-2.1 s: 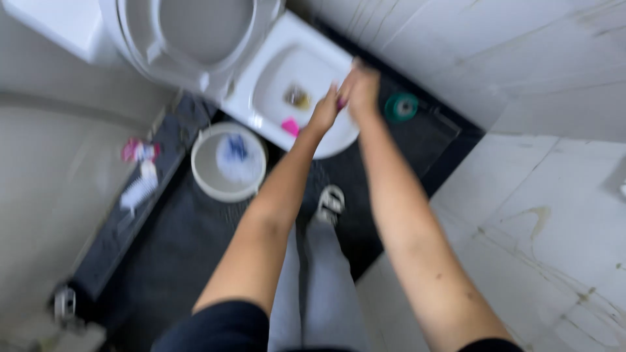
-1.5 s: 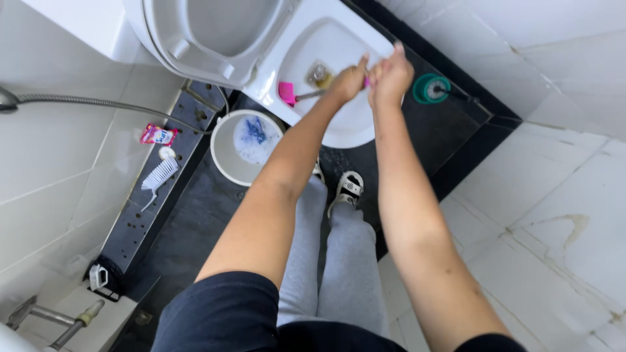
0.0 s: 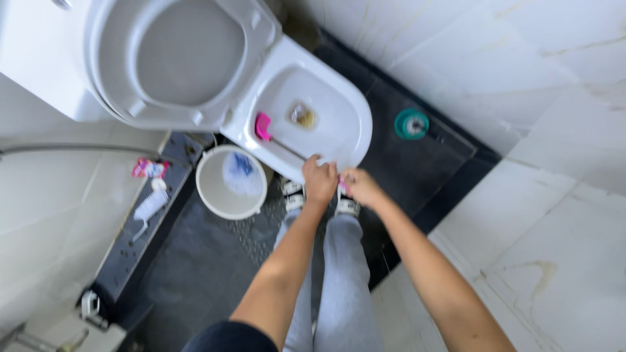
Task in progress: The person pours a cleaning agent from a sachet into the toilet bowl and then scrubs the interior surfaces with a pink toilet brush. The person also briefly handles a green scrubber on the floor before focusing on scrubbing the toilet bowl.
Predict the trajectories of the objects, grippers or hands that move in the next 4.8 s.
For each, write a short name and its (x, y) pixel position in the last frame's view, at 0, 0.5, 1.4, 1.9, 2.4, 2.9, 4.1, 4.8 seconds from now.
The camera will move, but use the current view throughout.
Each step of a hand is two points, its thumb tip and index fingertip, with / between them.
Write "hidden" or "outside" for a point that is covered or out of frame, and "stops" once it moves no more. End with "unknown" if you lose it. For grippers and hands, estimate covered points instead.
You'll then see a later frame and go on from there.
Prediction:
pink toilet brush with metal shaft: (292, 152) (290, 170) (306, 144) (324, 139) (340, 163) (341, 157) (345, 156) (346, 145)
left hand: (335, 165)/(330, 168) (314, 185)/(314, 181) (314, 162)/(316, 159) (329, 156)/(326, 149) (339, 180)/(339, 173) (339, 172)/(336, 166) (346, 163)/(348, 167) (349, 107)/(351, 132)
right hand: (342, 179)/(338, 181) (333, 208)/(334, 204) (318, 196)/(319, 194) (332, 194)/(337, 194) (320, 218)/(326, 215) (329, 209)/(333, 205) (298, 223)/(311, 201) (333, 95)/(337, 108)

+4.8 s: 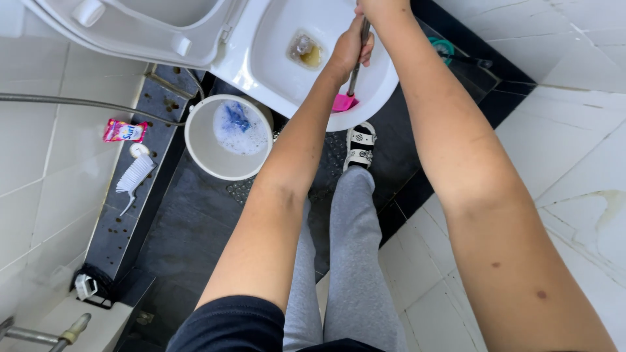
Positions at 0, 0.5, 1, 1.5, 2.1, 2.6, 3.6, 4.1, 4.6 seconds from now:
pink toilet brush with metal shaft: (356, 68) (342, 78) (343, 85) (338, 96) (325, 95) (316, 92) (312, 63) (307, 66) (308, 74)
left hand: (360, 12)/(362, 49) (342, 28)/(346, 55) (400, 83)/(380, 82) (375, 96)/(364, 100) (349, 113)/(345, 115) (355, 105)/(350, 106) (338, 83)/(339, 77) (342, 81)/(333, 68) (334, 94)/(334, 88)

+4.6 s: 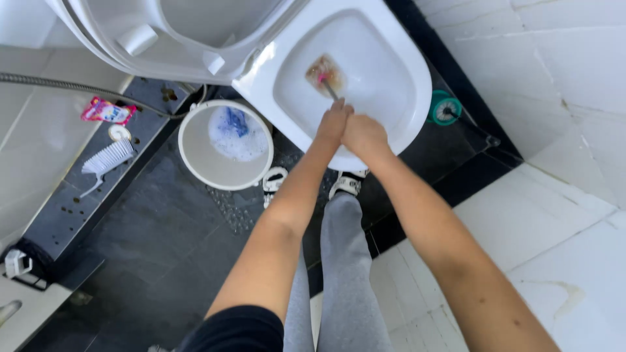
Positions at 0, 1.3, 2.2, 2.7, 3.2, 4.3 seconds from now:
pink toilet brush with metal shaft: (333, 94) (329, 106) (366, 69) (376, 67) (360, 115) (347, 127)
left hand: (349, 117)/(350, 110) (337, 125)/(334, 113) (385, 95)/(375, 105) (396, 96)/(390, 97) (392, 138)/(384, 142) (380, 133)/(369, 142)
right hand: (346, 128)/(350, 120) (296, 140)/(312, 149) (337, 158)/(361, 165) (363, 139)/(375, 157) (375, 152)/(371, 162) (368, 150)/(370, 168)

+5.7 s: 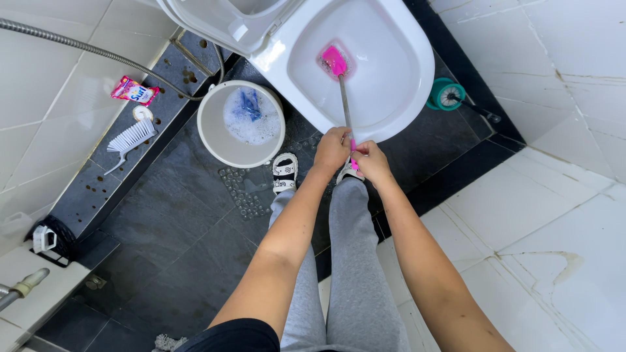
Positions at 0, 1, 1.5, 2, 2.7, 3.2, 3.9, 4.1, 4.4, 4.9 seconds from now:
pink toilet brush with metal shaft: (345, 105) (347, 100) (360, 98) (354, 104) (361, 107) (359, 110) (357, 113) (356, 112) (360, 112) (367, 107)
left hand: (346, 136)/(348, 129) (345, 135)/(344, 137) (376, 131)/(372, 129) (366, 144)/(373, 144) (369, 144)/(376, 144) (368, 146)/(375, 143) (367, 146)/(374, 146) (370, 145)/(375, 141) (370, 149)/(378, 146) (372, 152)/(379, 148)
right hand: (352, 153)/(355, 150) (357, 136)/(365, 129) (372, 153)/(376, 139) (369, 161)/(373, 145) (371, 163)/(374, 148) (369, 165)/(373, 150) (369, 164)/(373, 148) (368, 167)/(371, 151) (370, 170)/(375, 155) (373, 169)/(378, 154)

